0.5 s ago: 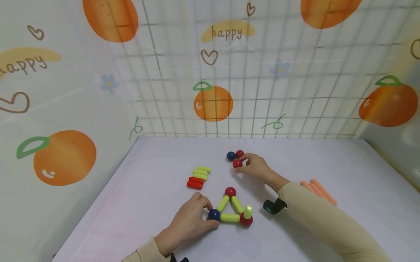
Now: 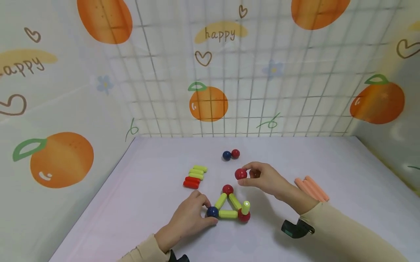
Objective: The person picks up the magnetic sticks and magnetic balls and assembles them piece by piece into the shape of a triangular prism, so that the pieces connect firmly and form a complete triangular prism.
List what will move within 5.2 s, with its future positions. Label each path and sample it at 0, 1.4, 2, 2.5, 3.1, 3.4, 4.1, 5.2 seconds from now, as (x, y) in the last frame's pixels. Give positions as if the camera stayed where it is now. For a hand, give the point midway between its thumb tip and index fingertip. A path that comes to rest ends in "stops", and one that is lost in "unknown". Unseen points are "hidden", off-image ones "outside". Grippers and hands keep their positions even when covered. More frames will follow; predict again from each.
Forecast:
red magnetic ball: (241, 175) (246, 197) stops
short red magnetic stick: (191, 185) (191, 185) (191, 185) (191, 185) (190, 185) (189, 187) (189, 189) (212, 202)
left hand: (213, 216) (213, 215) (212, 212) (187, 191) (185, 187) (184, 190) (185, 192) (213, 207)
right hand: (238, 176) (244, 200) stops

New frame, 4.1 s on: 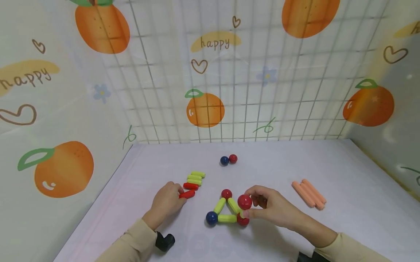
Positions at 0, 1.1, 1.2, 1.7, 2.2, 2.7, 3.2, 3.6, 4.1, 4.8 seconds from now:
magnetic stick-and-ball frame with yellow triangular base: (227, 210) (227, 210) (227, 210) (227, 210) (229, 210) (235, 211) (236, 211) (237, 206) (239, 205) (236, 202)
red magnetic ball: (245, 202) (244, 202) (244, 202) (244, 201) (246, 200) (251, 187) (248, 183) (253, 183) (254, 181) (222, 174)
short red magnetic stick: (187, 194) (211, 206) (213, 206) (212, 209) (214, 207) (235, 220) (240, 220) (236, 215) (239, 213) (250, 190)
left hand: (183, 198) (211, 212) (211, 213) (211, 214) (213, 214) (226, 223) (216, 208) (219, 199) (224, 199) (231, 221)
right hand: (242, 206) (242, 206) (241, 206) (241, 206) (243, 211) (252, 212) (250, 229) (250, 228) (255, 219) (257, 196)

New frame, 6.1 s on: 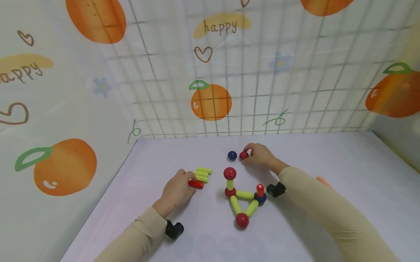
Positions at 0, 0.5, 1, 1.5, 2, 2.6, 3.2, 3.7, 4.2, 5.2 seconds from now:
magnetic stick-and-ball frame with yellow triangular base: (244, 201) (244, 201) (245, 201) (240, 200) (234, 198) (240, 194) (244, 194) stops
red magnetic ball: (230, 173) (230, 173) (229, 172) (230, 167) (239, 166) (255, 169) (262, 173) (262, 173) (261, 175) (261, 181)
red magnetic ball: (243, 155) (260, 163) (263, 184) (262, 191) (245, 199) (234, 195) (233, 193) (233, 192) (225, 184) (226, 184)
short red magnetic stick: (260, 190) (260, 190) (260, 192) (257, 198) (244, 207) (236, 205) (235, 202) (235, 202) (227, 194) (229, 195)
short red magnetic stick: (196, 184) (202, 194) stops
left hand: (194, 186) (215, 197) (245, 223) (230, 216) (219, 203) (225, 189) (232, 204) (237, 210) (229, 204) (224, 186)
right hand: (242, 157) (257, 166) (258, 185) (258, 194) (253, 200) (266, 193) (262, 188) (260, 189) (259, 180) (258, 185)

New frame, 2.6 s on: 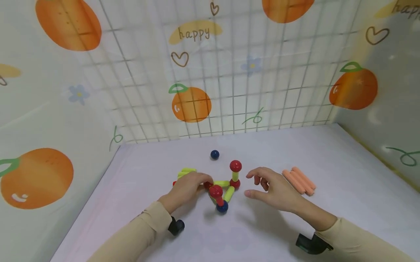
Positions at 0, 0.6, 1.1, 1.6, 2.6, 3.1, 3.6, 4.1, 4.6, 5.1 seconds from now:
red magnetic ball: (236, 166) (242, 168) (242, 169) (240, 170) (239, 176) stops
red magnetic ball: (216, 191) (214, 189) (214, 188) (206, 181) stops
short red magnetic stick: (220, 201) (218, 198) (218, 198) (210, 191) stops
long peach magnetic stick: (304, 178) (304, 178) (304, 178) (304, 178) (304, 178) (304, 178) (304, 178) (302, 177) (300, 169) (252, 182)
left hand: (208, 186) (214, 199) (219, 205) (211, 200) (206, 183) stops
right hand: (244, 186) (241, 182) (239, 183) (237, 175) (237, 179) (244, 176) (307, 180) (311, 183) (305, 176) (262, 189)

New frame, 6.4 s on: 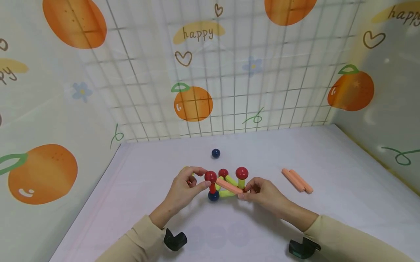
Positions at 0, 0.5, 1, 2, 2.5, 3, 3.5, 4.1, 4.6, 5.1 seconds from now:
short red magnetic stick: hidden hidden hidden (182, 181) (182, 182) (185, 181) (206, 165) (225, 169) (226, 172) (227, 174)
left hand: (207, 178) (207, 178) (207, 179) (180, 179) (177, 183) (179, 184) (200, 170) (219, 174) stops
right hand: (240, 193) (238, 190) (237, 189) (239, 174) stops

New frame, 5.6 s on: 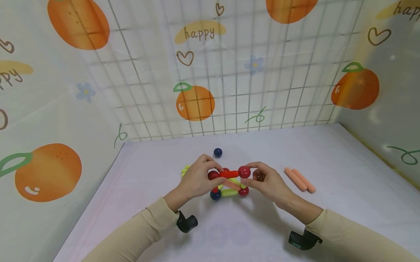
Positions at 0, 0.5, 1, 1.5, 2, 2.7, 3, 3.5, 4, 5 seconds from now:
magnetic stick-and-ball frame with yellow triangular base: (229, 185) (229, 185) (229, 184) (220, 185) (218, 184) (224, 178) stops
red magnetic ball: (244, 172) (244, 172) (244, 172) (222, 184) (214, 184) (210, 171) (210, 167) (206, 161) stops
red magnetic ball: (213, 175) (213, 175) (214, 176) (206, 164) (203, 162) (225, 153) (231, 152) (233, 155) stops
short red magnetic stick: (215, 190) (215, 190) (211, 182) (206, 175) (215, 169) (227, 162) (231, 163) (234, 166) stops
short red magnetic stick: (229, 174) (229, 174) (229, 174) (213, 173) (208, 171) (218, 161) stops
long peach magnetic stick: (230, 185) (230, 185) (230, 185) (212, 180) (215, 177) (219, 173) (222, 170) stops
short yellow magnetic stick: (188, 175) (188, 175) (188, 175) (188, 175) (188, 175) hidden hidden hidden (189, 175) (203, 190)
left hand: (223, 176) (223, 177) (216, 180) (203, 166) (214, 186) (209, 173) (208, 169) (201, 166) (185, 177) (197, 194)
right hand: (241, 174) (241, 174) (241, 188) (230, 205) (228, 184) (238, 189) (237, 193) (231, 186) (235, 159) (234, 159)

